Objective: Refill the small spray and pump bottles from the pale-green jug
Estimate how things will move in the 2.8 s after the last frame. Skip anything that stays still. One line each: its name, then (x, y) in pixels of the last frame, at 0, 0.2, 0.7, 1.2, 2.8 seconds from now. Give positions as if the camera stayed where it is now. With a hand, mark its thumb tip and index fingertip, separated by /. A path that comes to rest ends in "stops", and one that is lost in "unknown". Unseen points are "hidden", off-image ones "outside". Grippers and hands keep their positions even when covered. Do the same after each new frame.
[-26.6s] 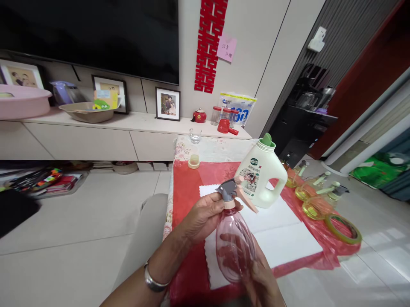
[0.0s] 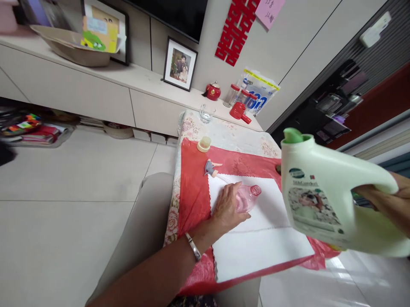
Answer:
grey and peach trigger spray head: (211, 168) (211, 168) (211, 168) (211, 168) (279, 249)
pale-green detergent jug: (330, 196) (306, 163) (257, 154) (253, 152) (286, 161)
left hand: (248, 217)/(242, 184) (248, 216)/(242, 184) (245, 200)/(243, 184) (229, 190)/(235, 183) (278, 234)/(272, 239)
right hand: (353, 188)/(355, 180) (322, 173)/(327, 170) (268, 156)/(269, 161) (261, 163)/(264, 160) (269, 263)/(296, 245)

